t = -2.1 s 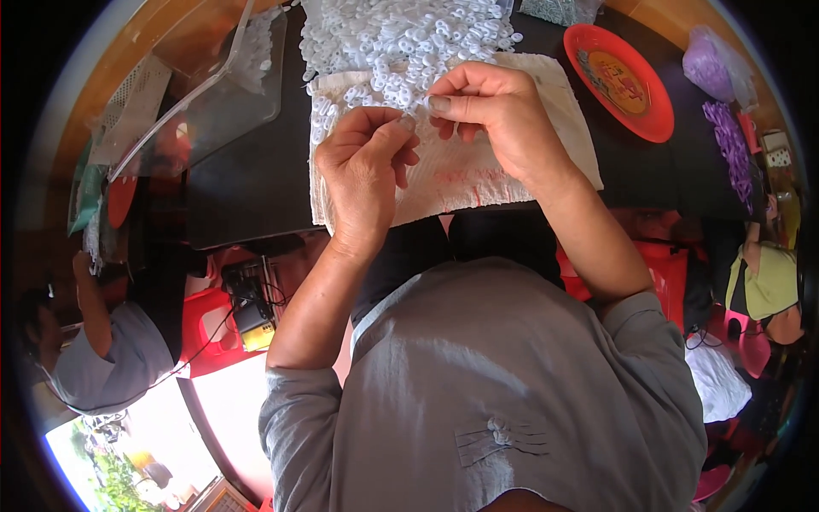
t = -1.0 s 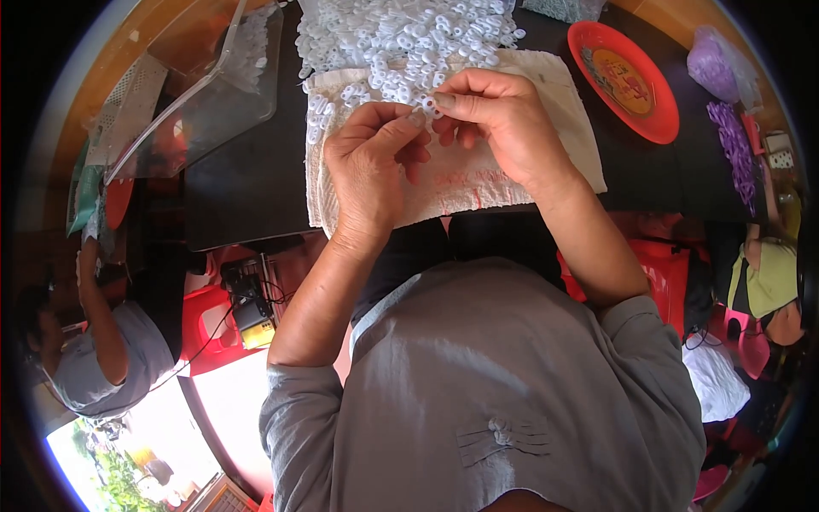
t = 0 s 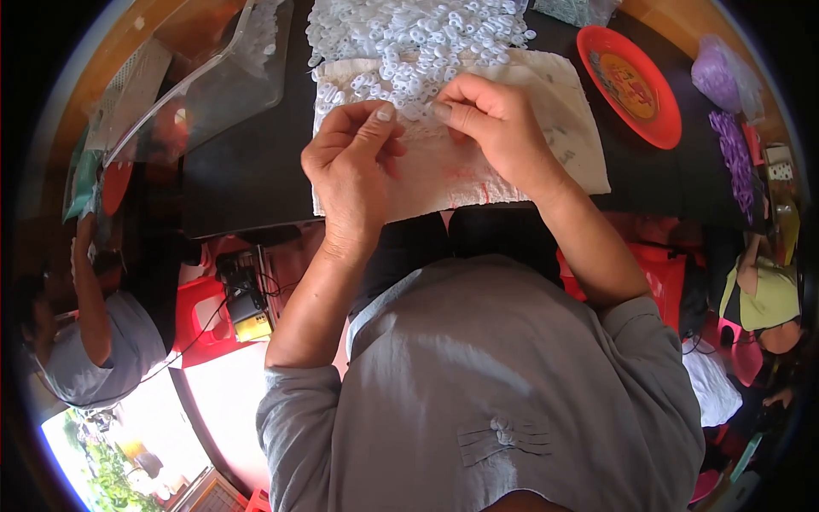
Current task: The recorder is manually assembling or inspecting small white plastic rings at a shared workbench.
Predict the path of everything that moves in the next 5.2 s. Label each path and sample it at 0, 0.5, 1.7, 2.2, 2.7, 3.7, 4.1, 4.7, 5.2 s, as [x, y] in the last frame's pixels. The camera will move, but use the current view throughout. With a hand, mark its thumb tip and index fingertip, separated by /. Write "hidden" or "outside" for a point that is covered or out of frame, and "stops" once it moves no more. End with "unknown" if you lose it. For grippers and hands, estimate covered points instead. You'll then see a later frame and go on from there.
small white plastic ring piece: [385, 113] [376, 135] [388, 136] [420, 150] [453, 167] [452, 162] [454, 163] [245, 110] hidden
white oval plastic piece with holes: hidden [407, 113] [419, 105] [433, 137] [452, 159] [447, 157] [448, 157] [234, 109] [236, 98]
left hand: [387, 110]/[390, 110] [373, 133]/[372, 128] [383, 140]/[378, 130] [401, 154]/[397, 134] [450, 179]/[446, 155] [464, 179]/[449, 152] [463, 175]/[448, 156] [236, 121]/[217, 108] [153, 27]/[142, 24]
right hand: [439, 114]/[440, 114] [448, 145]/[444, 140] [453, 135]/[451, 128] [435, 137]/[460, 141] [463, 156]/[467, 173] [470, 140]/[457, 155] [471, 144]/[460, 161] [497, 147]/[484, 147] [603, 140]/[598, 132]

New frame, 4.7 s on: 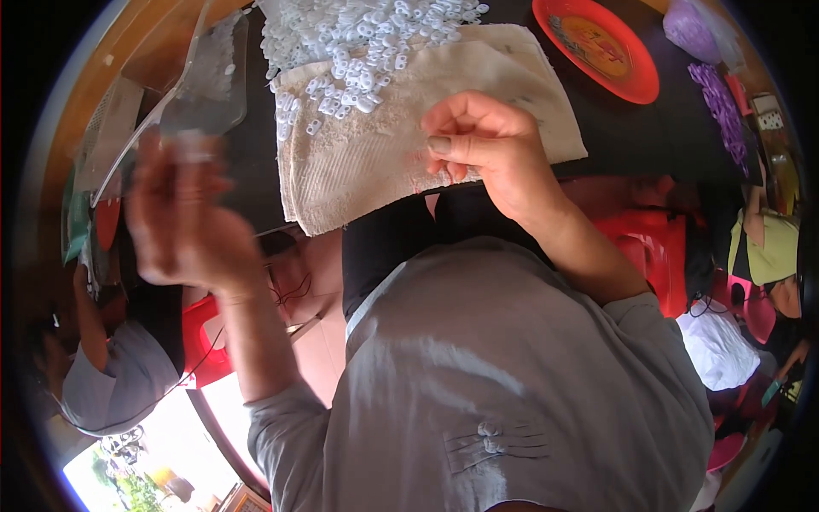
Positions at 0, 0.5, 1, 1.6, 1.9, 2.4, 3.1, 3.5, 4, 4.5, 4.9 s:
white oval plastic piece with holes: [192, 142] [195, 131] [198, 121] stops
small white plastic ring piece: hidden hidden hidden [306, 131] [306, 131] [313, 129] [331, 99] [335, 94] [337, 94] [333, 102] [334, 100]
left hand: [185, 156]/[168, 148] [105, 83]/[97, 82] [440, 120]/[448, 113] [460, 119]/[460, 118] [393, 124]/[403, 127] [312, 138]/[303, 134] [318, 99]/[321, 97] [318, 95]/[326, 90] [336, 95]/[337, 89] [330, 100]/[332, 90] [329, 103]/[333, 99]
right hand: [443, 126]/[432, 129] [563, 98]/[556, 91] [509, 114]/[510, 105] [483, 117]/[478, 97] [419, 125]/[408, 111] [339, 123]/[341, 123] [341, 97]/[338, 98] [348, 91]/[346, 90] stops

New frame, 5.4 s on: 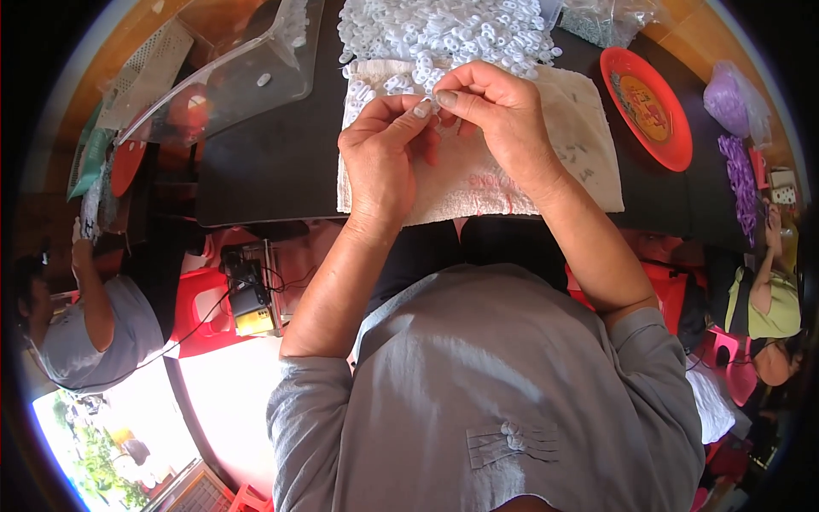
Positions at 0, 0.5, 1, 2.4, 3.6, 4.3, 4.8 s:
small white plastic ring piece: [429, 102] [427, 104] [426, 110] [392, 105] [410, 109] stops
left hand: [420, 106]/[424, 105] [420, 107]/[423, 108] [423, 109]/[423, 113] [396, 105]/[396, 103] [408, 107]/[409, 107] stops
right hand: [443, 96]/[439, 93] [442, 100]/[437, 100] [438, 107]/[432, 105] [459, 87]/[455, 82] [464, 122]/[475, 120] [478, 120]/[471, 112] [477, 126]/[475, 116]

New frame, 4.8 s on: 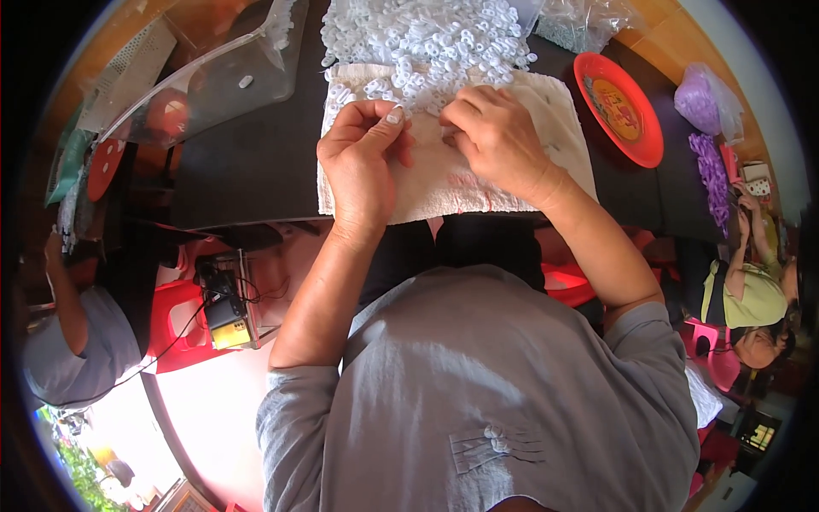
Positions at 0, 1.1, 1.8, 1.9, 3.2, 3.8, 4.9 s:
small white plastic ring piece: [395, 114] [416, 110] [430, 104] [430, 105] [385, 131] [382, 141] [395, 134]
white oval plastic piece with holes: hidden [448, 94] hidden hidden hidden hidden [421, 135]
left hand: [393, 110]/[394, 110] [412, 111]/[415, 111] [425, 105]/[427, 109] [426, 105]/[428, 108] [385, 132]/[381, 123] [379, 142]/[375, 136] [393, 139]/[392, 124]
right hand: [455, 128]/[453, 118] [458, 92]/[448, 89] unknown

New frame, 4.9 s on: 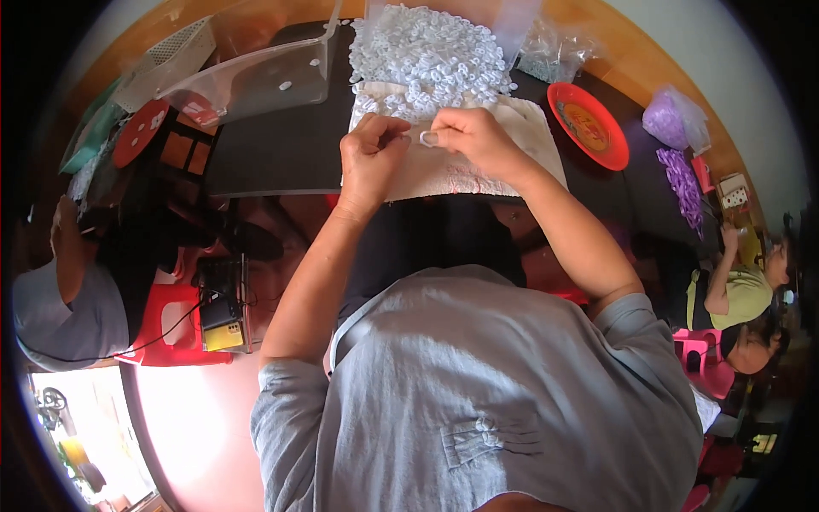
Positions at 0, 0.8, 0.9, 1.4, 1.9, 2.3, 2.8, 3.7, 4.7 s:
small white plastic ring piece: [406, 136] [449, 154] [448, 154] [446, 154] hidden hidden hidden hidden hidden
white oval plastic piece with holes: [426, 138] [449, 152] [447, 151] [446, 152] hidden hidden hidden hidden hidden
small white plastic ring piece: hidden [448, 135] [448, 135] [448, 135] [448, 135] [448, 135] [448, 135] hidden [431, 113]
left hand: [404, 139]/[404, 128] [452, 163]/[446, 145] [452, 161]/[446, 144] [455, 166]/[446, 145] outside [312, 27]/[295, 46] [379, 52]/[377, 50] [432, 140]/[429, 133] [423, 106]/[431, 115]
right hand: [432, 140]/[442, 143] [454, 144]/[451, 158] [455, 142]/[449, 156] [460, 141]/[451, 154] [515, 126]/[504, 139] [559, 143]/[554, 145] [519, 156]/[516, 152] [471, 133]/[472, 129] [447, 113]/[445, 107]

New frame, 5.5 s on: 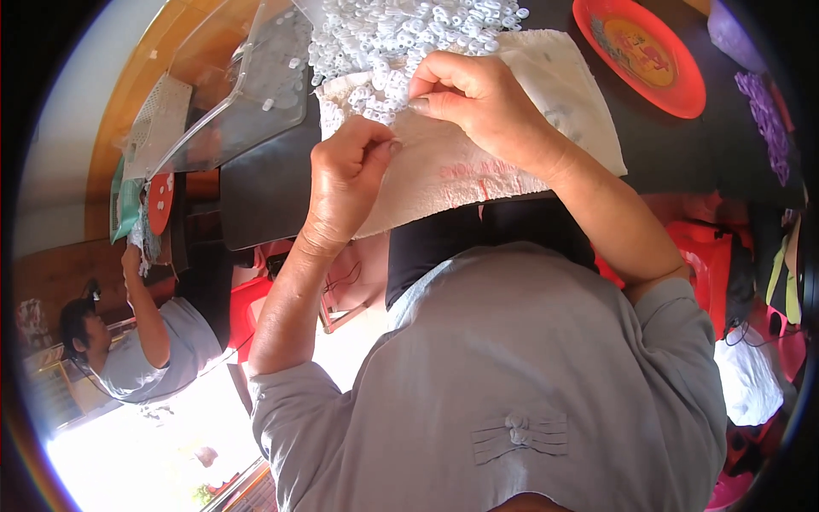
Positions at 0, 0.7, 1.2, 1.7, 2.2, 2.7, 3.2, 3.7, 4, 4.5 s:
small white plastic ring piece: [404, 112] [412, 115] [402, 117] [406, 119] [410, 123] [423, 129] [439, 130] [449, 129] [443, 130] [401, 124]
left hand: [393, 151]/[389, 144] [406, 121]/[400, 115] [395, 121]/[396, 120] [397, 123]/[400, 120] [404, 127]/[406, 127] [419, 134]/[415, 135] [433, 137]/[428, 135] [441, 141]/[434, 137] [439, 143]/[432, 137] [397, 130]/[391, 129]
right hand: [422, 101]/[425, 100] [418, 110]/[416, 105] [421, 110]/[416, 106] [422, 110]/[422, 108] [422, 117]/[420, 113] [415, 97]/[407, 92] [381, 89]/[370, 90] [348, 93]/[339, 99] [349, 89]/[344, 89] [448, 98]/[444, 97]

